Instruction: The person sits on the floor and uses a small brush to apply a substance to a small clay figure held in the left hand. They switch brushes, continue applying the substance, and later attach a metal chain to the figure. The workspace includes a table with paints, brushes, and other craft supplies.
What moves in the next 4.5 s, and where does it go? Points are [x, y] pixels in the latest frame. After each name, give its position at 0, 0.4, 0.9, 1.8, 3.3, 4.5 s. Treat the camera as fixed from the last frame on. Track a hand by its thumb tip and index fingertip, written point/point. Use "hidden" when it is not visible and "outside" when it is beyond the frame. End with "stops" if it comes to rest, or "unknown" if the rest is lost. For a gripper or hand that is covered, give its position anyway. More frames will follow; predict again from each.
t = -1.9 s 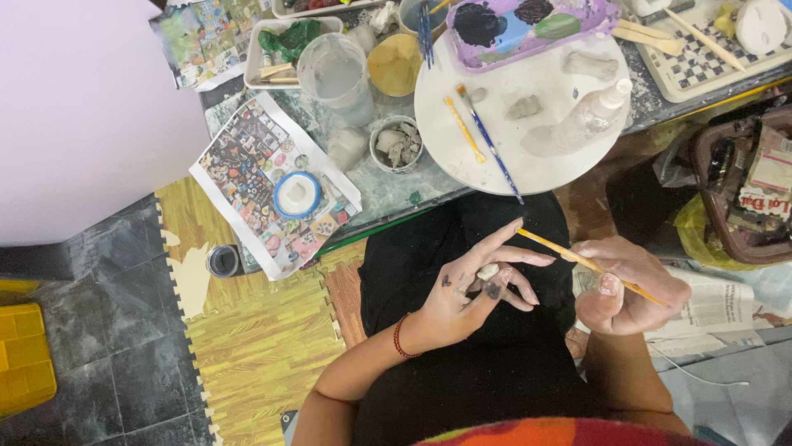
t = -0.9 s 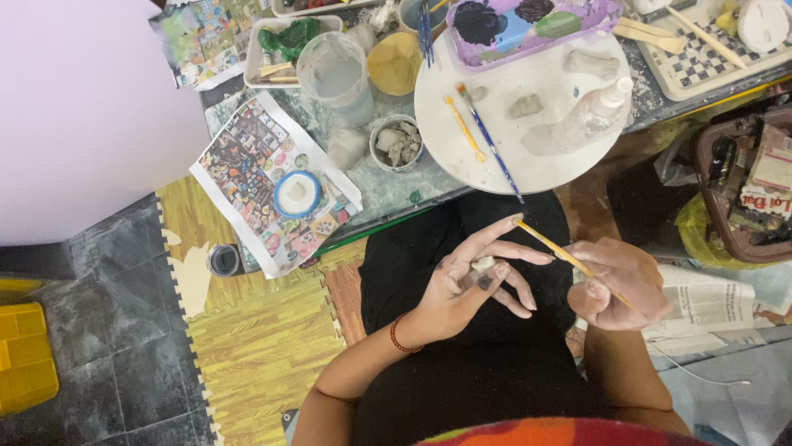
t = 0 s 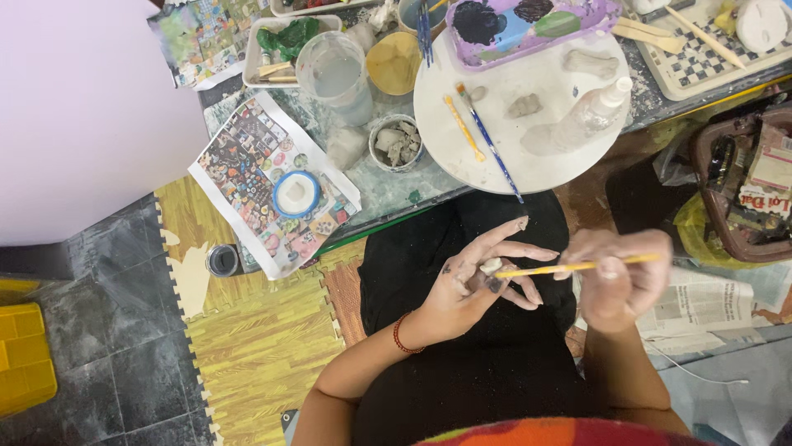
long yellow sculpting tool: [577, 266] [554, 255] [551, 253] [559, 254] [559, 262] [581, 263]
right hand: [609, 258]/[612, 251] [578, 240]/[581, 242] [574, 237]/[577, 236] [584, 243]/[588, 241] [577, 252]/[582, 250] [606, 252]/[617, 251]

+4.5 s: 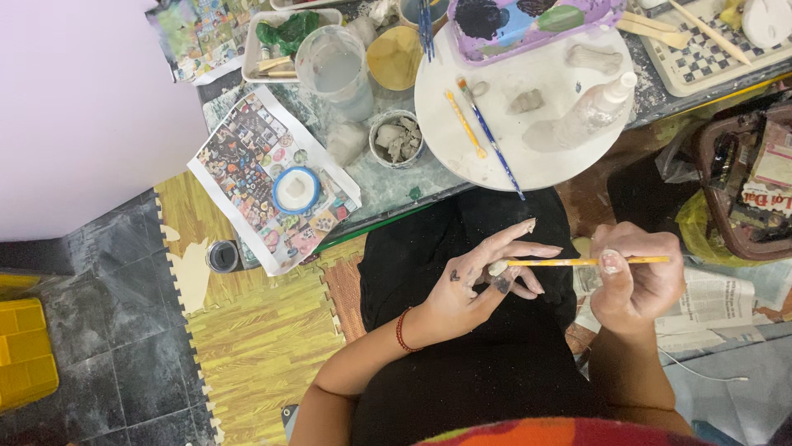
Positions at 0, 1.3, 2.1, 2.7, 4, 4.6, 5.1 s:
long yellow sculpting tool: [584, 261] [574, 258] [570, 250] [571, 255] [569, 247] [561, 280] [569, 279]
left hand: [519, 277]/[530, 219] [520, 280]/[531, 218] [521, 285]/[536, 223] [518, 280]/[526, 217] [519, 280]/[525, 212] [515, 266]/[510, 204] [514, 267]/[512, 207]
right hand: [610, 250]/[620, 249] [596, 240]/[602, 243] [589, 227]/[592, 243] [592, 240]/[597, 245] [594, 225]/[593, 237] [582, 278]/[589, 274] [589, 281]/[598, 273]

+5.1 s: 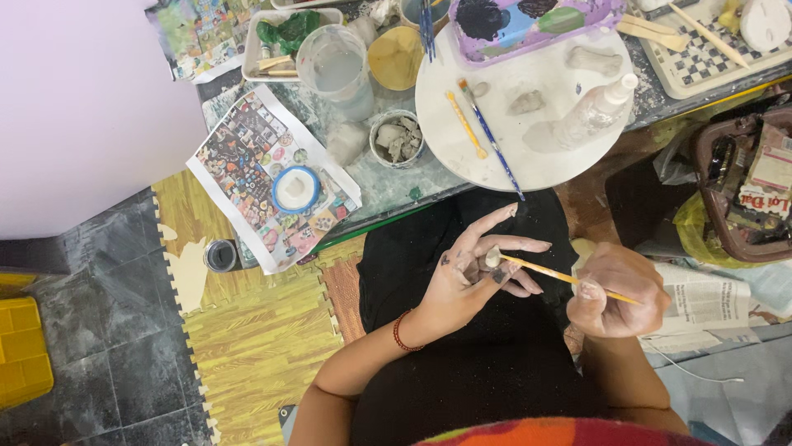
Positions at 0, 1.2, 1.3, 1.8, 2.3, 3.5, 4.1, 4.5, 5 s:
small grey clay figure: [493, 258] [495, 269] [494, 271] [488, 267] [489, 263] [488, 267] [485, 270] stops
long yellow sculpting tool: [568, 279] [573, 250] [582, 246] [569, 253] [602, 269] [600, 258] [571, 260] stops
left hand: [514, 267]/[512, 206] [513, 283]/[518, 207] [512, 282]/[519, 206] [504, 280]/[516, 212] [506, 276]/[519, 211] [507, 278]/[513, 211] [506, 283]/[507, 205] [500, 283]/[504, 210] [498, 284]/[506, 210]
right hand: [589, 281]/[597, 273] [599, 232]/[596, 251] [617, 225]/[608, 245] [608, 241]/[598, 243] [601, 311]/[626, 273] [596, 311]/[618, 271] [604, 246]/[598, 242] stops

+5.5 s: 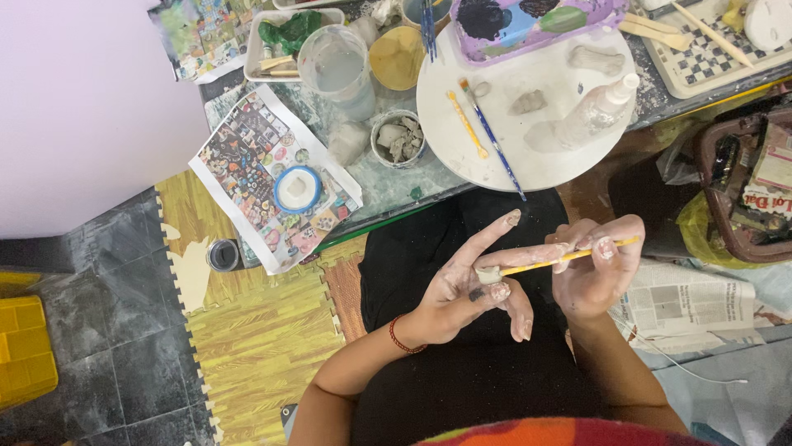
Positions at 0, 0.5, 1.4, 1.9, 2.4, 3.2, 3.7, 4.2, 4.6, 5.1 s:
right hand: [604, 241]/[596, 242] [601, 251]/[598, 244] [616, 264]/[609, 254] [591, 244]/[585, 244] [589, 243]/[582, 241] [596, 248]/[592, 244] [595, 252]/[595, 249] [589, 251]/[588, 246] [595, 250]/[595, 243] [604, 239]/[601, 235]

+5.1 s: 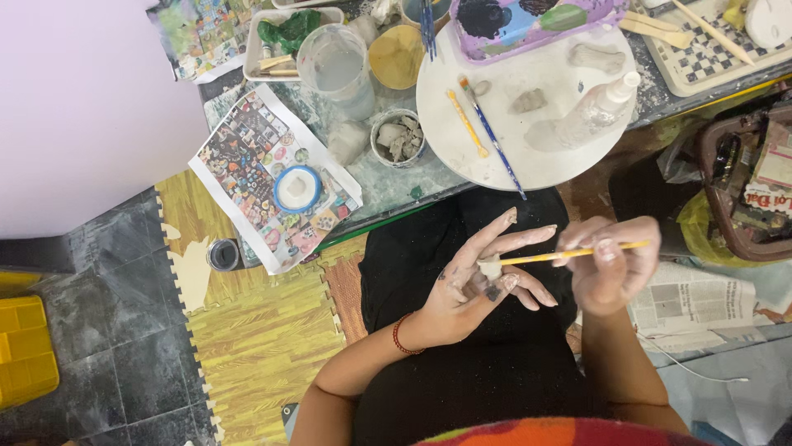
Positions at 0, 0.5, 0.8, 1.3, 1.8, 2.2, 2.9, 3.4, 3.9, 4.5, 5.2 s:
small grey clay figure: [489, 266] [484, 256] [449, 232] [450, 234] [444, 237] [428, 218] [471, 143] [497, 97] [464, 140] [420, 197] [446, 240]
long yellow sculpting tool: [573, 253] [619, 216] [524, 139] [497, 140] stops
blue paintbrush: [493, 138] [493, 138] [493, 138] [477, 139] [477, 143] [489, 147] [558, 150] [567, 145] [509, 105] [382, 37] [573, 213]
left hand: [512, 279]/[511, 208] [509, 269]/[499, 199] [470, 239]/[436, 181] [429, 242]/[446, 181] [443, 237]/[453, 211] [443, 214]/[439, 212] [516, 103]/[516, 88] [511, 97]/[515, 81] [433, 129]/[444, 118] [437, 206]/[422, 145] [469, 254]/[460, 185]
right hand: [605, 237]/[602, 234] [644, 202]/[651, 205] [528, 174]/[532, 156] [502, 172]/[522, 164] [500, 168]/[517, 154] [520, 171]/[534, 163] [576, 190]/[582, 188] [584, 191]/[594, 190] [534, 121]/[536, 108] [370, 49]/[369, 38] [667, 183]/[647, 189]

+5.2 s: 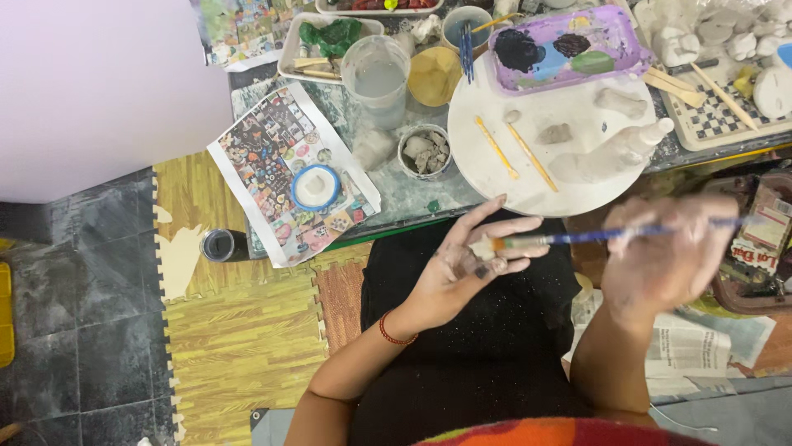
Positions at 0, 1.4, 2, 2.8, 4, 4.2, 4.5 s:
small grey clay figure: [481, 248] [504, 265] [501, 260] [499, 257] [506, 273] stops
blue paintbrush: [622, 232] [632, 362] [590, 360] [581, 354] [641, 339] [653, 343] [636, 337]
left hand: [502, 264]/[502, 198] [516, 285]/[528, 217] [519, 281]/[525, 214] [520, 274]/[529, 220] [525, 288]/[541, 264] [524, 287]/[541, 264] [522, 287]/[539, 254]
right hand: [696, 218]/[676, 222] [647, 376]/[656, 366] [611, 370]/[626, 375] [597, 367]/[616, 373] [696, 356]/[683, 339] [713, 365]/[697, 343] [681, 357]/[678, 341]

